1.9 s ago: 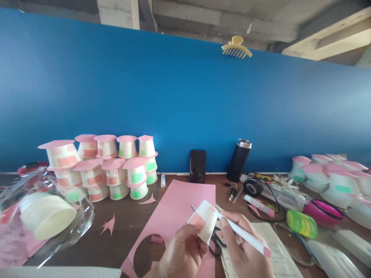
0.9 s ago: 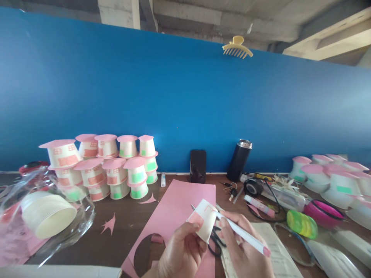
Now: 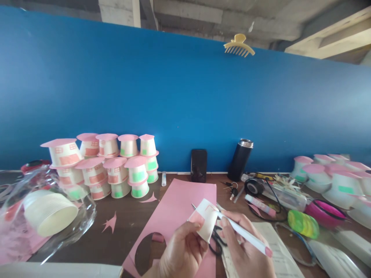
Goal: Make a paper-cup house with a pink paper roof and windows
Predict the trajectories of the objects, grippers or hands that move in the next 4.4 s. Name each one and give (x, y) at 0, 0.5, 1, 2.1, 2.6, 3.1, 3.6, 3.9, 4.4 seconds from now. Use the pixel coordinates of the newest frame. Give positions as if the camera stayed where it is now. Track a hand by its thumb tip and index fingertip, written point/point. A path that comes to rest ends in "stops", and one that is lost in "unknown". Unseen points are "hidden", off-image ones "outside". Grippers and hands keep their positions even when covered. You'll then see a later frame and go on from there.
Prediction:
white marker with pink end: (244, 233) (244, 234) (243, 234) (241, 237) (241, 238) (241, 239) (250, 240) (249, 240) (242, 239)
left hand: (201, 223)/(198, 219) (200, 224)/(197, 220) (200, 223)/(198, 217) (199, 223)/(196, 221) (199, 224)/(196, 221) (199, 223)/(198, 222) (199, 222)/(196, 222) (200, 223)/(197, 223) (203, 226)/(202, 225)
right hand: (224, 221)/(222, 217) (224, 222)/(221, 217) (223, 223)/(220, 219) (221, 227)/(219, 220) (220, 227)/(218, 221) (220, 228)/(217, 222) (227, 224)/(225, 219) (226, 225)/(223, 219) (221, 228)/(219, 222)

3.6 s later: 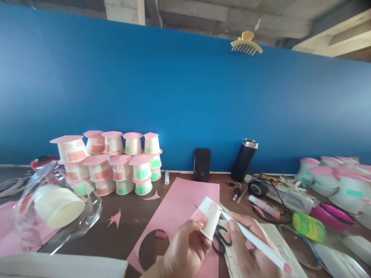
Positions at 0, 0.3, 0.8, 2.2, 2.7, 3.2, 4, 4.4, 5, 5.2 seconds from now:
white marker with pink end: (255, 241) (254, 241) (246, 239) (244, 238) (245, 239) (245, 240) (258, 243) (252, 235) stops
right hand: (232, 224)/(229, 218) (230, 224)/(227, 218) (225, 228)/(223, 221) (224, 228)/(221, 222) (223, 228)/(221, 221) (223, 228)/(221, 222) (232, 224)/(229, 218) (229, 221)/(227, 216) stops

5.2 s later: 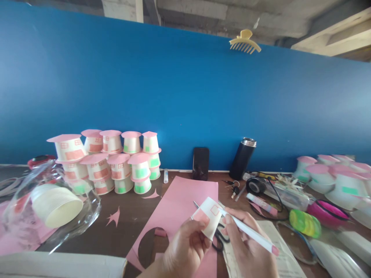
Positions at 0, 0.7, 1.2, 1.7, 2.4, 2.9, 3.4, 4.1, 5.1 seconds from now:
white marker with pink end: (248, 231) (248, 231) (248, 232) (247, 232) (246, 233) (245, 235) (243, 237) (255, 233) (248, 232)
right hand: (227, 218)/(225, 212) (227, 218)/(224, 214) (226, 219)/(223, 215) (226, 220)/(222, 215) (225, 221)/(222, 217) (223, 223)/(221, 219) (221, 225)/(219, 219) (233, 218)/(230, 212) (224, 219)/(222, 215)

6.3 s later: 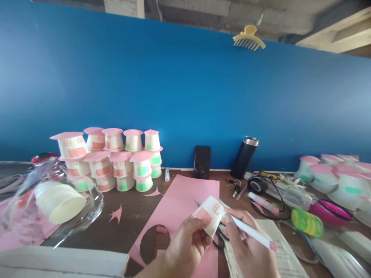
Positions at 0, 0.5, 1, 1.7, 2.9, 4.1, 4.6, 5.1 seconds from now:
white paper cup with pink door and windows: (210, 215) (210, 215) (209, 214) (208, 214) (217, 220) hidden hidden (202, 214)
white marker with pink end: (248, 229) (248, 230) (248, 230) (248, 229) (236, 215) (247, 218) hidden hidden
left hand: (206, 220)/(206, 217) (205, 219)/(205, 217) (205, 219)/(201, 216) (204, 217)/(203, 212) (233, 246)/(227, 218) unknown
right hand: (226, 218)/(224, 215) (226, 218)/(223, 215) (225, 217)/(223, 214) (226, 219)/(224, 216) (225, 208)/(225, 199) (234, 208)/(235, 197) unknown

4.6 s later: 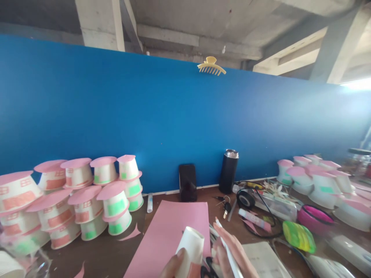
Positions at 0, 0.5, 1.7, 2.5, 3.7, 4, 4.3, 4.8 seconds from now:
white paper cup with pink door and windows: hidden (189, 255) (194, 260) stops

